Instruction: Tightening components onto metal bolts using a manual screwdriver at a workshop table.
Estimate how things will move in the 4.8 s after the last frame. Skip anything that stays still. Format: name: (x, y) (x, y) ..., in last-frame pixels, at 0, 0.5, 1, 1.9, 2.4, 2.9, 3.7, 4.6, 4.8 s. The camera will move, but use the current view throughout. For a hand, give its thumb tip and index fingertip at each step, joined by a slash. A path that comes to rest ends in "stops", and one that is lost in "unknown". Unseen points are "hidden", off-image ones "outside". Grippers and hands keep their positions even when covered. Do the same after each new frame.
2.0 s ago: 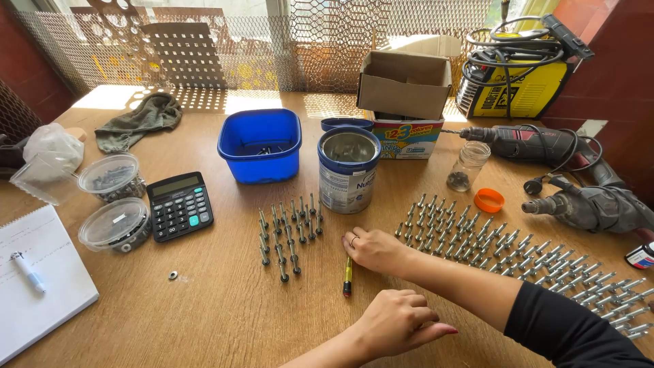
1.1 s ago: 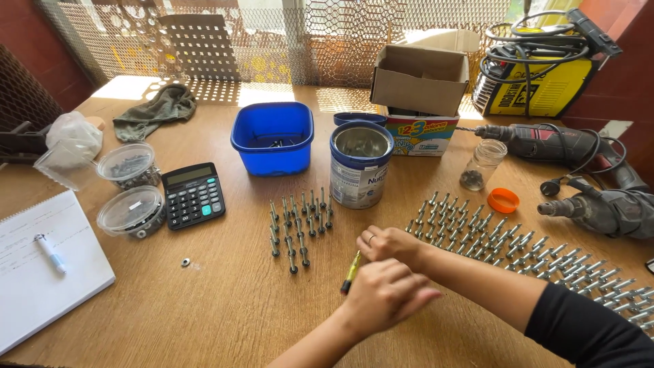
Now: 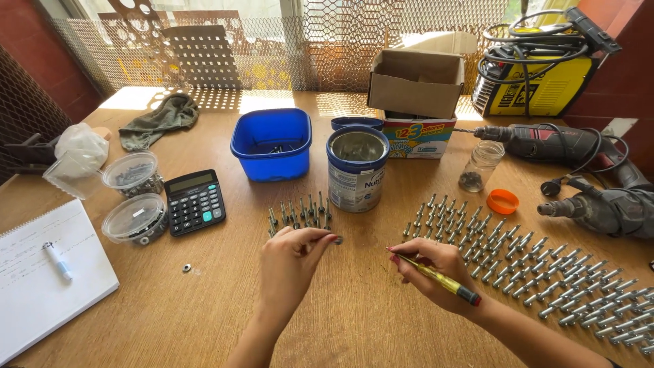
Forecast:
yellow screwdriver with black and red cap: (439, 278) (477, 265) (459, 270) (437, 287) (442, 284) (461, 278) (470, 263) (467, 267) (466, 268)
metal bolt with washer: (333, 240) (411, 244) (394, 248) (397, 260) (401, 259) (393, 262) (397, 272) (399, 277) (399, 277)
left hand: (336, 240)/(332, 239) (406, 259)/(406, 255) (399, 249)/(406, 246) (404, 256)/(406, 254) (399, 253)/(411, 249) (391, 245)/(404, 256) (400, 253)/(408, 267) (401, 262)/(415, 272) (400, 259)/(415, 271)
right hand: (396, 264)/(390, 253) (429, 246)/(419, 239) (423, 245)/(411, 246) (396, 274)/(388, 270) (400, 272)/(394, 272) (422, 253)/(419, 242) (422, 264)/(421, 252) (419, 267)/(419, 257) (419, 267)/(420, 258)

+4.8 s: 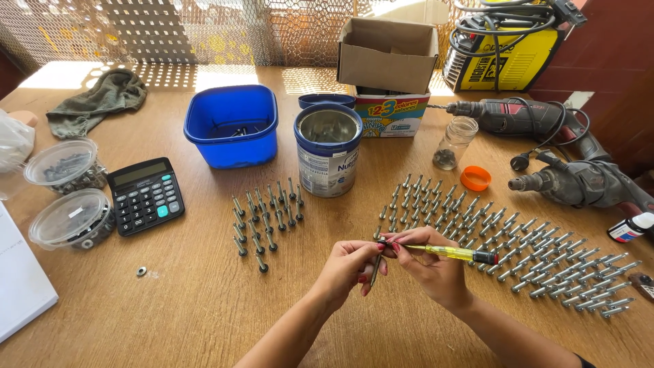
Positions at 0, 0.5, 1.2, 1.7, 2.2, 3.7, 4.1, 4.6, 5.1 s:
yellow screwdriver with black and red cap: (446, 251) (443, 251) (442, 254) (444, 255) (443, 259) (444, 264) (440, 265) (438, 265) (448, 266)
left hand: (378, 246)/(394, 257) (381, 246)/(395, 256) (381, 246)/(394, 254) (383, 246)/(395, 254) (385, 246)/(395, 254) (386, 252)/(390, 262) (384, 252)/(387, 264) (382, 252)/(384, 268) (380, 246)/(393, 255)

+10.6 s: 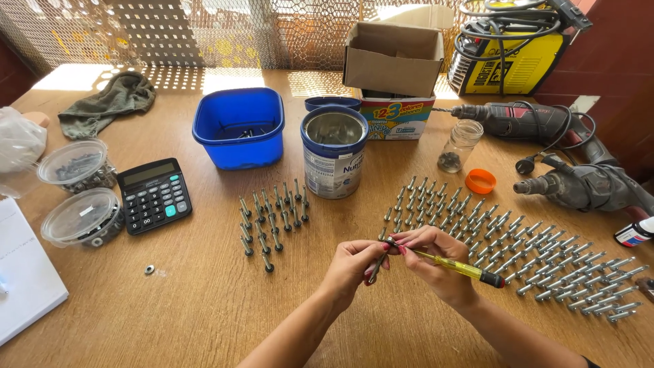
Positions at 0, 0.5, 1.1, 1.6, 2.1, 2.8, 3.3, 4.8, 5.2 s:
metal bolt with washer: (380, 262) (380, 262) (383, 262) (383, 263) (382, 261) (380, 259) (379, 258) (386, 248) (381, 262)

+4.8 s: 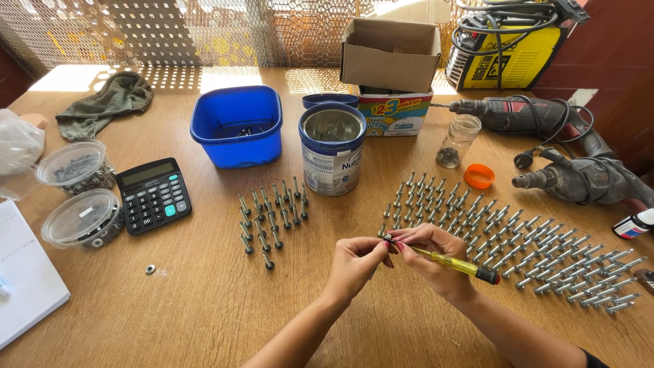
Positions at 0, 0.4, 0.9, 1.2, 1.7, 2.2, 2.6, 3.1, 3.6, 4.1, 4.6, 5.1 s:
metal bolt with washer: (384, 245) (379, 259) (381, 261) (382, 261) (380, 262) (384, 261) (385, 259) (384, 259) (385, 251) (390, 263) (385, 261) (388, 249)

